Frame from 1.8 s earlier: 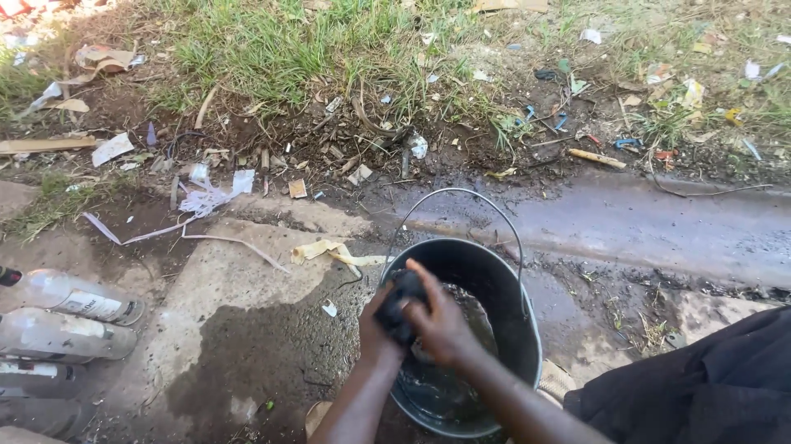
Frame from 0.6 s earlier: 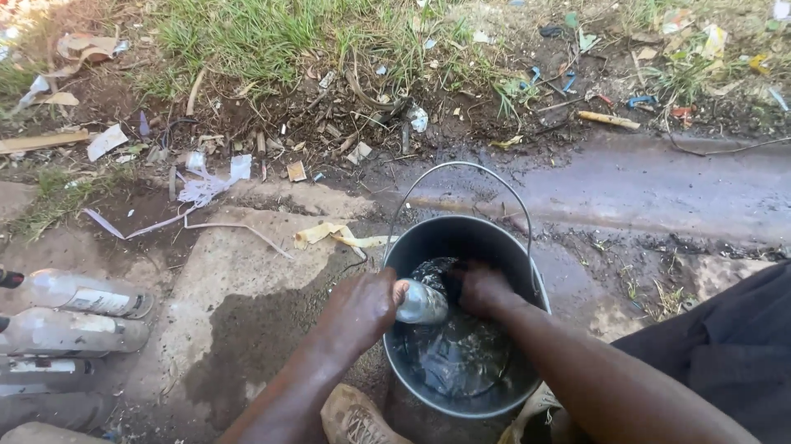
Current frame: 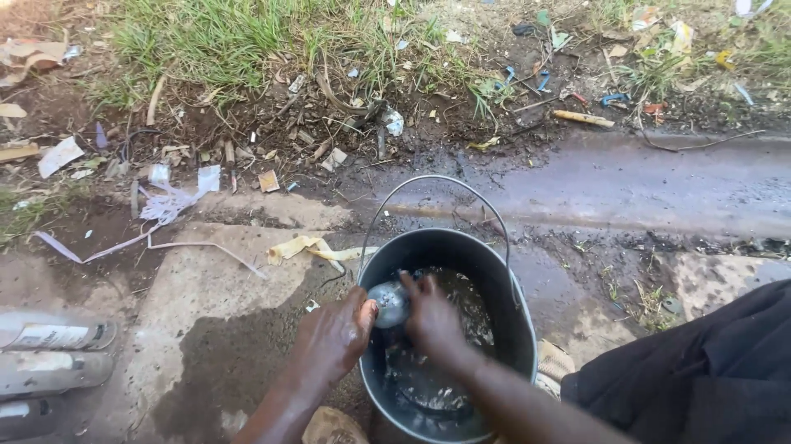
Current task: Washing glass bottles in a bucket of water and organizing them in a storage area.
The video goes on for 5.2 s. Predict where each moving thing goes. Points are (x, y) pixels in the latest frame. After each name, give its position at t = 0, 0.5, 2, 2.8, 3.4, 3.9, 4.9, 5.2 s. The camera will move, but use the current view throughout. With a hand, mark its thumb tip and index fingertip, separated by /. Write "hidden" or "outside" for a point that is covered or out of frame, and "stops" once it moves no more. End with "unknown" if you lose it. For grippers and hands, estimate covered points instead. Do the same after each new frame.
clear glass bottle with black cap and label: (388, 305) (394, 301) hidden (397, 326) (393, 297) (383, 296) (400, 295) (402, 294)
black scrubbing cloth: hidden hidden (387, 299) hidden hidden (400, 273) hidden hidden
left hand: (371, 308)/(363, 298) (366, 302)/(369, 306) (372, 289)/(366, 288) (374, 301)/(355, 317) (366, 286)/(362, 302) (376, 289)/(365, 290) (375, 294)/(367, 295) (377, 299)/(370, 305)
right hand: (419, 317)/(404, 273) (415, 340)/(421, 316) (398, 315)/(393, 277) (436, 317)/(436, 315) (428, 280)/(428, 293) (406, 278)/(409, 269) (442, 285)/(445, 296) (453, 287)/(447, 295)

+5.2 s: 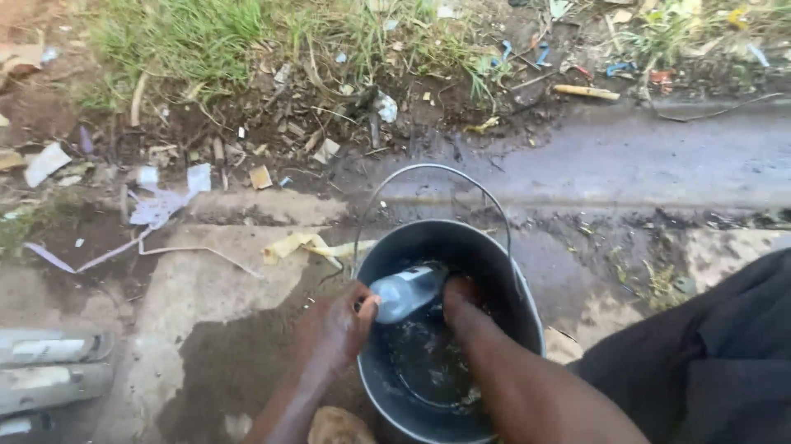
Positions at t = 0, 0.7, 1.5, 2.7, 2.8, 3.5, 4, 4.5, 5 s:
clear glass bottle with black cap and label: (403, 294) (392, 315) (391, 321) (403, 306) (401, 305) (387, 311) (396, 307) (382, 320) (417, 307)
black scrubbing cloth: hidden hidden hidden hidden hidden hidden (427, 334) (388, 311) hidden
left hand: (377, 300)/(371, 306) (382, 364)/(386, 336) (372, 369)/(387, 326) (377, 350)/(394, 311) (377, 350)/(394, 310) (370, 338)/(396, 323) (380, 346)/(364, 326) (395, 322)/(397, 311) (393, 327)/(386, 313)
right hand: (457, 278)/(452, 286) (419, 290)/(422, 301) (398, 281)/(397, 286) (438, 281)/(440, 285) (423, 276)/(421, 289) (382, 280)/(385, 292) (443, 311)/(451, 315) (386, 272)/(394, 294) (446, 274)/(452, 277)

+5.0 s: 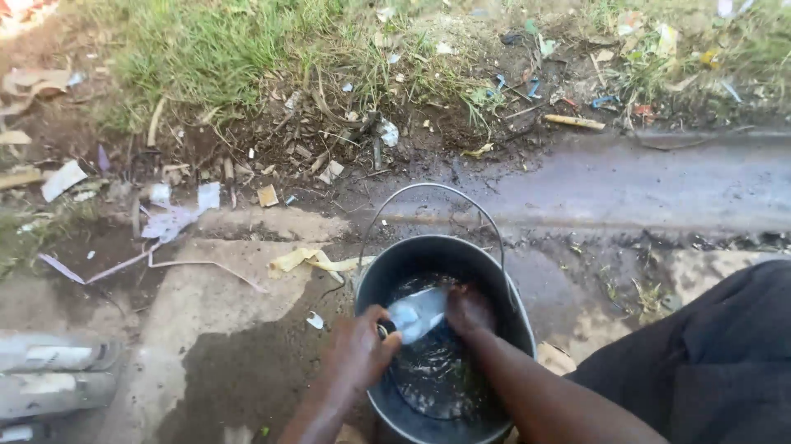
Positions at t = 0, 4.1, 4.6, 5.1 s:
clear glass bottle with black cap and label: (415, 313) (397, 357) (395, 363) (383, 360)
black scrubbing cloth: hidden (419, 264) (438, 266) (428, 271)
right hand: (442, 285)/(448, 289) (438, 268)/(426, 261) (459, 233)/(440, 265) (422, 287)/(416, 260)

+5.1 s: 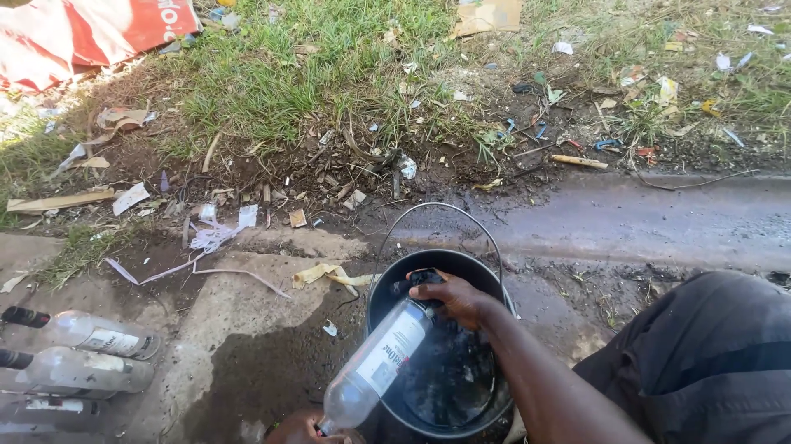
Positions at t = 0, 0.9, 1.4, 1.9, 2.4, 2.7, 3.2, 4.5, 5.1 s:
clear glass bottle with black cap and label: (379, 364) (374, 358) (385, 341) (381, 351) (369, 350) (361, 345) (348, 355) (371, 352) (370, 360)
black scrubbing cloth: (420, 282) (413, 270) (431, 292) (429, 275) (420, 283) (414, 289) (403, 298) (426, 275) (437, 292)
left hand: (349, 430)/(343, 420) (341, 428)/(338, 415) (337, 397)/(315, 335) (338, 433)/(340, 411) (285, 406)/(291, 360) (305, 398)/(295, 386) (326, 415)/(327, 390) (345, 420)/(359, 385) (337, 426)/(358, 389)
right hand: (412, 294)/(412, 274) (409, 278)/(412, 276) (433, 281)/(434, 288) (420, 279)/(421, 283) (443, 326)/(449, 322) (440, 305)/(439, 311) (375, 310)/(395, 316) (411, 269)/(411, 274) (414, 294)/(414, 291)

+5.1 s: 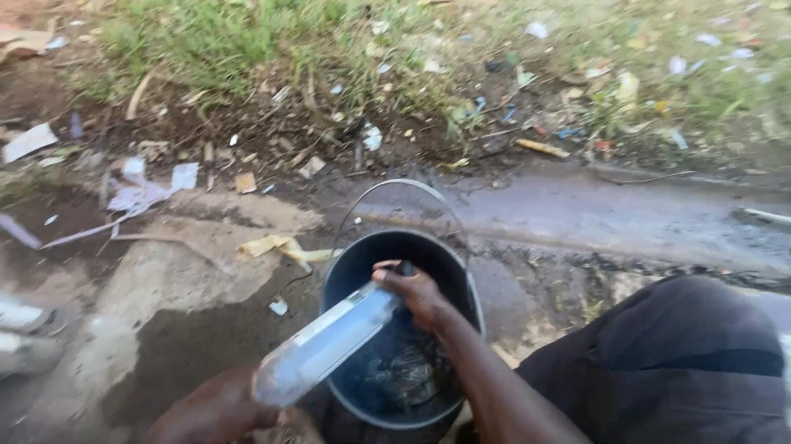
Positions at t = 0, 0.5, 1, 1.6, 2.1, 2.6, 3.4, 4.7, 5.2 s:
clear glass bottle with black cap and label: (328, 342) (330, 333) (329, 321) (333, 332) (326, 342) (346, 315) (386, 294) hidden (366, 306)
black scrubbing cloth: (403, 271) hidden hidden (413, 251) hidden hidden (322, 314) (363, 293) (372, 282)
left hand: (288, 413)/(313, 372) (275, 416)/(305, 380) (303, 397)/(306, 359) (315, 404)/(310, 371) (300, 390)/(304, 366) (329, 385)/(329, 376) (354, 337)/(339, 343) (358, 337)/(368, 312) (358, 312)/(342, 299)
right hand: (378, 272)/(378, 269) (417, 283)/(413, 297) (376, 264)/(388, 261) (397, 247)/(411, 254) (330, 290)/(345, 289) (401, 279)/(408, 276) (302, 330)/(300, 311) (364, 278)/(379, 284) (413, 350)/(411, 341)

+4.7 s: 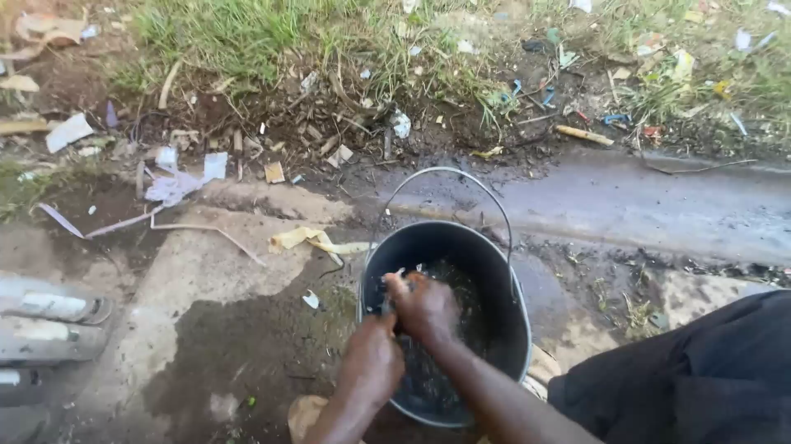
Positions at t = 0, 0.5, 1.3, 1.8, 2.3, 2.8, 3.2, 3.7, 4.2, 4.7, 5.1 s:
clear glass bottle with black cap and label: hidden (400, 311) (406, 306) (406, 292) (404, 317) (400, 316) (399, 318) (412, 316) (423, 305) (427, 308) (477, 263)
black scrubbing cloth: (393, 294) (403, 284) (425, 263) (440, 251) (438, 250) (432, 276) (429, 291) (400, 260) (410, 263) (427, 267) (528, 170)
left hand: (391, 340)/(400, 315) (392, 317)/(374, 302) (397, 286)/(387, 281) (396, 265)/(383, 269) (381, 256)/(362, 287) (394, 282)/(374, 294) (394, 287)/(380, 283) (421, 298)/(405, 271) (436, 305)/(425, 273) (448, 311)/(410, 260) (413, 330)/(401, 271)
right hand: (395, 278)/(409, 284) (441, 349)/(439, 339) (402, 261)/(408, 241) (419, 223)/(413, 269) (410, 228)/(400, 269) (441, 308)/(438, 294) (416, 304)/(419, 295) (356, 269)/(365, 265) (415, 283)/(402, 261) (412, 287)/(416, 257) (476, 183)/(484, 164)

